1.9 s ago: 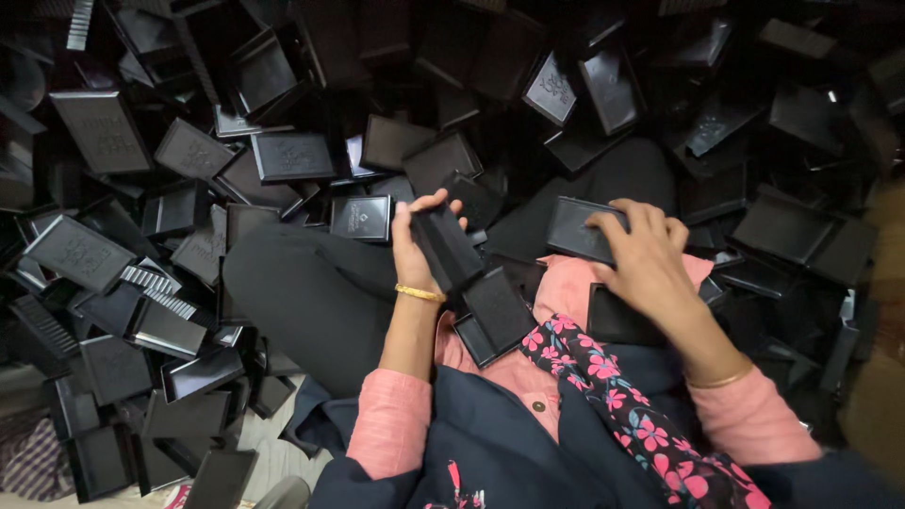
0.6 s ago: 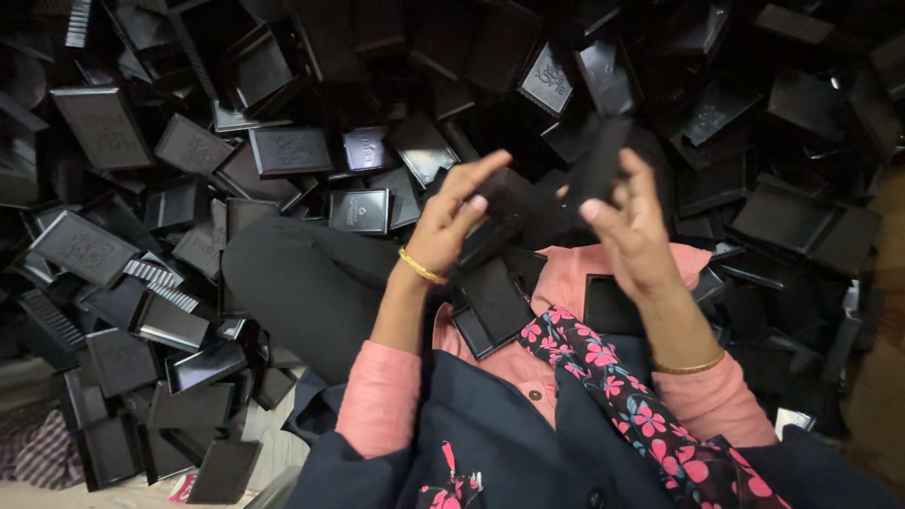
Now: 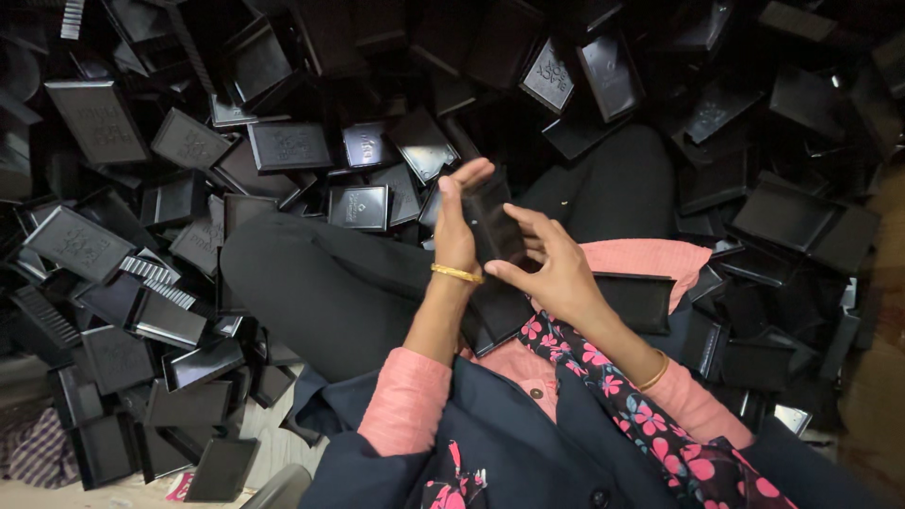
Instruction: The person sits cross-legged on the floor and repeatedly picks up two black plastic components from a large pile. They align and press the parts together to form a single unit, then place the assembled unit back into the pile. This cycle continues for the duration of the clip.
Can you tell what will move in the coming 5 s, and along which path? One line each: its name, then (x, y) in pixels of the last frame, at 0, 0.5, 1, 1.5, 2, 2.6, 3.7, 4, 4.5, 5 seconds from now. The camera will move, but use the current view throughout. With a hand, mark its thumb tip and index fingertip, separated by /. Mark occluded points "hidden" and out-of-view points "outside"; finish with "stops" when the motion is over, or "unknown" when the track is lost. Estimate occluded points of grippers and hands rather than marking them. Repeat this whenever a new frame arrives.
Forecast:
black ribbed plastic case half: (482, 223) (483, 244) hidden hidden hidden hidden hidden hidden hidden hidden
black plastic case lid: (498, 219) (486, 258) hidden hidden hidden hidden hidden hidden hidden hidden
black plastic case tray: hidden (462, 197) (465, 211) (440, 212) (489, 223) (491, 245) (498, 220) outside hidden hidden
black plastic case lid: hidden hidden (497, 245) (504, 217) (514, 223) (508, 205) (493, 240) outside hidden hidden
black ribbed plastic case half: hidden hidden hidden hidden hidden hidden hidden hidden (482, 200) (490, 218)
glossy black plastic case half: (423, 143) (423, 143) (423, 143) (423, 143) (423, 143) (423, 143) (423, 143) (423, 143) (469, 136) (502, 183)
left hand: (440, 179)/(481, 162) (418, 196)/(451, 222) (448, 195)/(434, 180) (435, 226)/(420, 177) (483, 222)/(469, 190) (451, 207)/(475, 196) (424, 171)/(460, 203) (466, 184)/(460, 177) (491, 217)/(486, 210) (457, 181)/(452, 157)
right hand: (491, 270)/(509, 208) (507, 278)/(521, 252) (579, 90)/(570, 42) (538, 216)/(540, 209) (515, 237)/(522, 216) (525, 224)/(526, 189) (524, 256)/(540, 228) outside (489, 142)/(498, 111) (529, 219)/(523, 186)

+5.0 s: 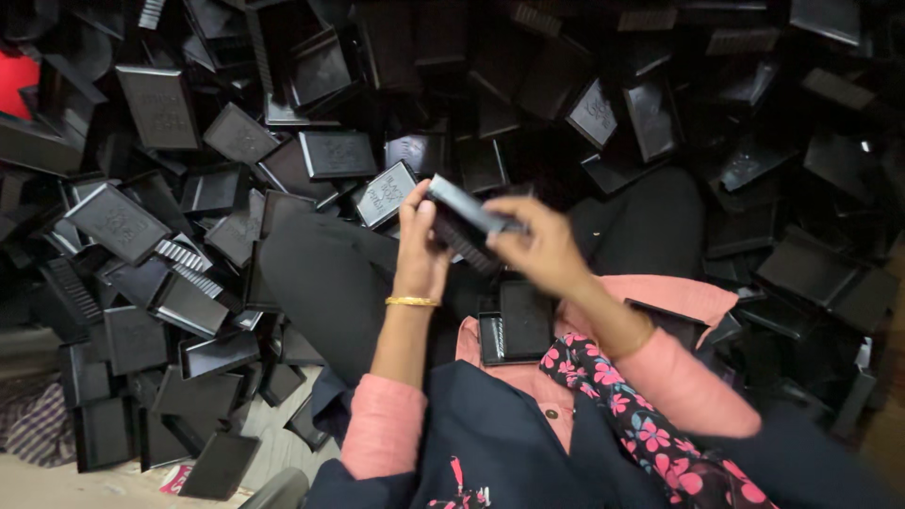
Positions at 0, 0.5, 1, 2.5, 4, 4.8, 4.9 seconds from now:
black ribbed plastic case half: (461, 238) (466, 252) (478, 245) hidden hidden hidden hidden
glossy black plastic case half: (474, 208) (501, 232) (491, 247) hidden hidden hidden hidden
left hand: (434, 205)/(433, 183) (416, 203)/(467, 196) (450, 205)/(486, 205) (426, 253)/(419, 199) (478, 240)/(502, 210) (470, 233)/(501, 214) (477, 234)/(510, 216)
right hand: (494, 240)/(491, 211) (500, 269)/(514, 244) (484, 280)/(491, 234) (617, 135)/(665, 63) (520, 318)/(533, 250) (506, 315)/(536, 256) (509, 316)/(532, 258)

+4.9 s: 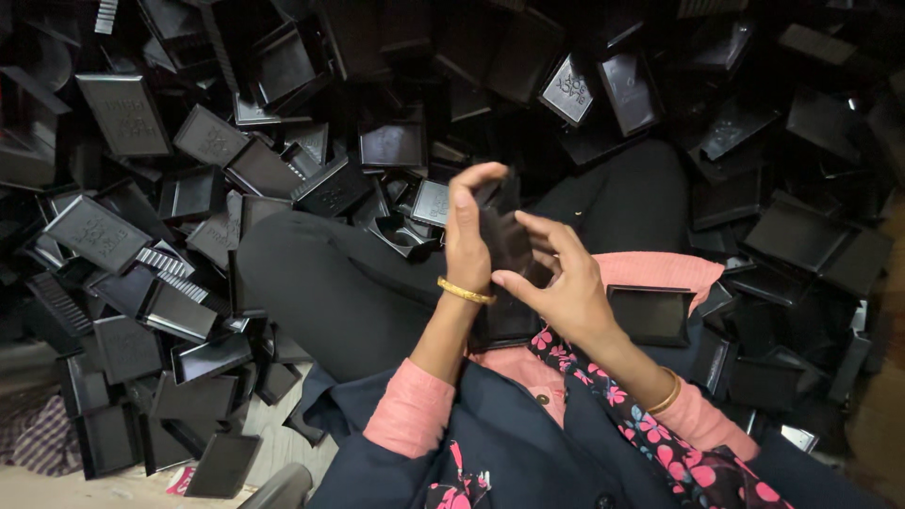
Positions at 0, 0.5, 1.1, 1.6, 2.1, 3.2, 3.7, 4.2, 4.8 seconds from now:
black plastic case lid: (511, 238) (500, 259) hidden hidden hidden hidden hidden hidden hidden
black plastic case tray: hidden hidden (454, 211) (475, 202) (507, 220) hidden hidden hidden hidden
black plastic case lid: hidden hidden (515, 244) (557, 226) (522, 220) hidden hidden hidden hidden
black plastic case lid: (512, 315) (512, 315) (512, 315) (512, 315) (512, 315) (514, 299) (516, 291) (567, 260) hidden
black ribbed plastic case half: hidden hidden hidden hidden hidden hidden (458, 206) (463, 237) (475, 264)
left hand: (457, 194)/(493, 174) (463, 188)/(450, 212) (507, 91)/(497, 84) (481, 219)/(482, 176) (484, 196)/(515, 181) (518, 106)/(508, 82) (477, 239)/(483, 227) (427, 208)/(449, 190) (442, 214)/(464, 209)
right hand: (498, 279)/(518, 216) (520, 280)/(523, 245) (530, 245)/(531, 221) (552, 245)/(564, 230) (512, 257)/(530, 196) (499, 307)/(500, 250) (504, 341)/(495, 272) (553, 315)/(548, 235) (491, 200)/(486, 188)

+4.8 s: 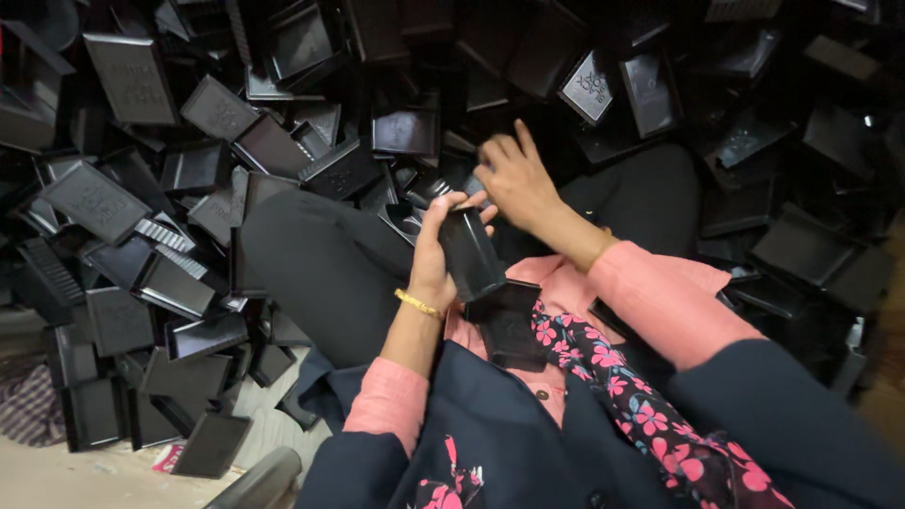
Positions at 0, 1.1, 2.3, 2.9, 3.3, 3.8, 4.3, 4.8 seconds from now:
black plastic case lid: (481, 184) (517, 232) hidden hidden hidden hidden hidden hidden
black ribbed plastic case half: hidden hidden hidden (391, 191) (452, 251) (477, 234) (472, 240) hidden
black plastic case lid: hidden hidden (426, 198) (418, 232) (480, 223) (492, 232) (471, 256) hidden
left hand: (441, 203)/(462, 199) (425, 196)/(473, 183) (451, 8)/outside (367, 188)/(363, 148) (418, 185)/(456, 185) (437, 193)/(480, 185) (404, 188)/(438, 215) (378, 156)/(380, 134)
right hand: (490, 193)/(486, 180) (505, 265)/(524, 198) (517, 226)/(514, 200) (428, 246)/(420, 224) (480, 241)/(489, 178) (478, 288)/(501, 209) (483, 280)/(494, 247) (464, 153)/(460, 120)

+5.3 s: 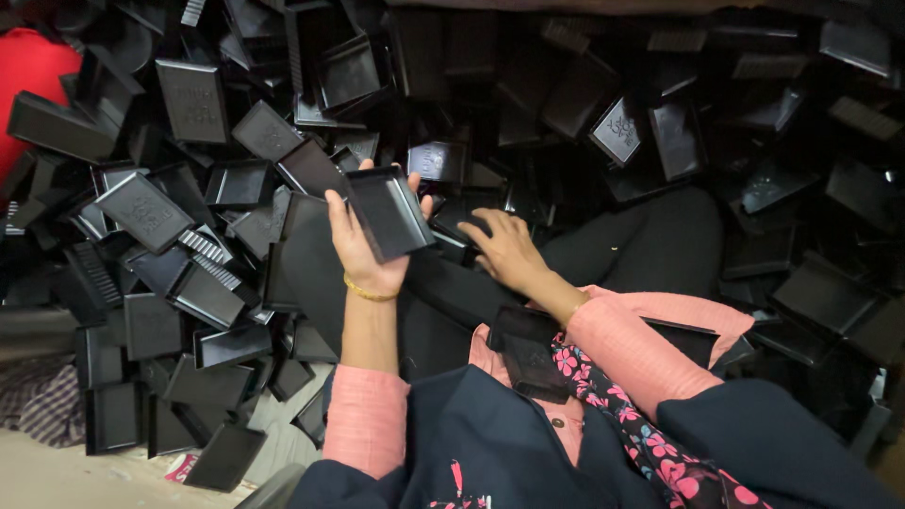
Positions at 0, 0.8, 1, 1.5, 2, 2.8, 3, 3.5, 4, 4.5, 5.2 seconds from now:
black ribbed plastic case half: (387, 212) (479, 265) (490, 272) (495, 268) (490, 273) hidden hidden hidden hidden hidden hidden
black plastic case lid: (464, 219) (503, 230) (520, 238) (511, 261) (491, 290) hidden hidden hidden hidden hidden hidden
glossy embossed black case half: (437, 161) (437, 161) (437, 161) (437, 161) (437, 161) (447, 187) (456, 212) (471, 244) (477, 251) (481, 258) hidden
black plastic case lid: hidden hidden hidden hidden (503, 203) (486, 204) (511, 197) (503, 229) (489, 249) (479, 275) hidden
black plastic case tray: hidden (403, 217) (403, 217) (403, 217) (403, 217) (403, 217) (403, 217) (403, 217) (403, 217) (403, 217) (444, 212)
left hand: (325, 189)/(367, 159) (456, 219)/(474, 210) (465, 227)/(490, 223) (466, 222)/(499, 215) (432, 227)/(459, 252) (455, 203)/(450, 183) (426, 208)/(413, 178) (439, 210)/(466, 194) (452, 217)/(477, 198) (421, 215)/(448, 240) (432, 234)/(447, 207)
right hand: (484, 262)/(465, 226) (515, 269)/(523, 238) (517, 263)/(531, 250) (505, 297)/(517, 246) (512, 312)/(527, 286) (485, 227)/(497, 188) (513, 218)/(522, 187) (493, 259)/(516, 214) (485, 280)/(497, 239) (498, 294)/(511, 273) (466, 234)/(479, 205)

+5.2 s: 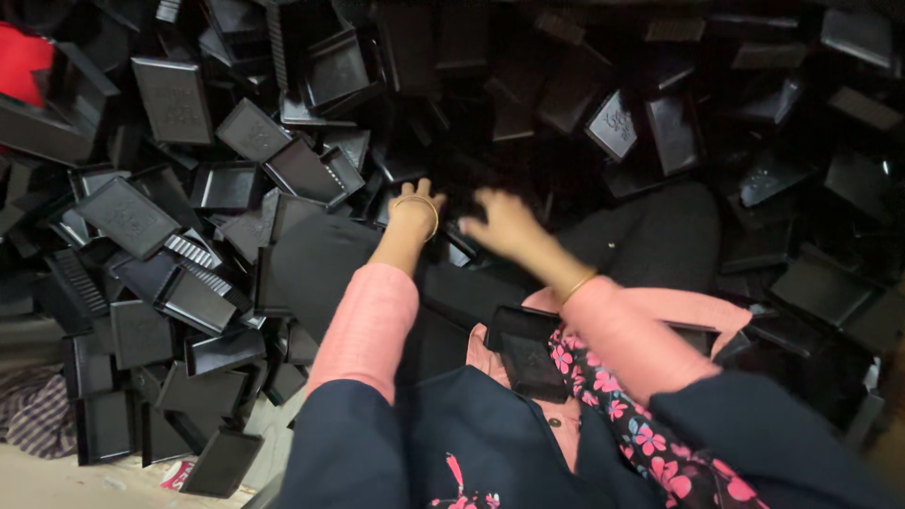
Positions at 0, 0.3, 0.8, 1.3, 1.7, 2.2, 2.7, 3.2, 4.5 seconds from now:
black plastic case tray: (440, 203) (454, 202) (497, 248) (506, 260) (499, 273) (514, 70) hidden hidden hidden
black ribbed plastic case half: hidden (511, 219) (550, 246) (517, 259) (503, 259) (519, 51) hidden hidden hidden
black plastic case tray: hidden hidden hidden hidden hidden (452, 231) (448, 209) (458, 227) hidden
black plastic case lid: hidden hidden hidden hidden hidden hidden (467, 241) (492, 202) hidden
left hand: (428, 225)/(444, 197) (456, 228)/(449, 176) (448, 205)/(489, 186) (481, 216)/(512, 200) (458, 211)/(456, 238) (452, 192)/(447, 192) (448, 190)/(440, 174) (409, 188)/(449, 161) (423, 242)/(416, 233)
right hand: (463, 225)/(477, 196) (522, 229)/(528, 205) (551, 287)/(569, 228) (521, 294)/(527, 240) (516, 307)/(520, 260) (574, 69)/(594, 90) (458, 256)/(471, 238) (502, 242)/(511, 201) (640, 42)/(644, 35)

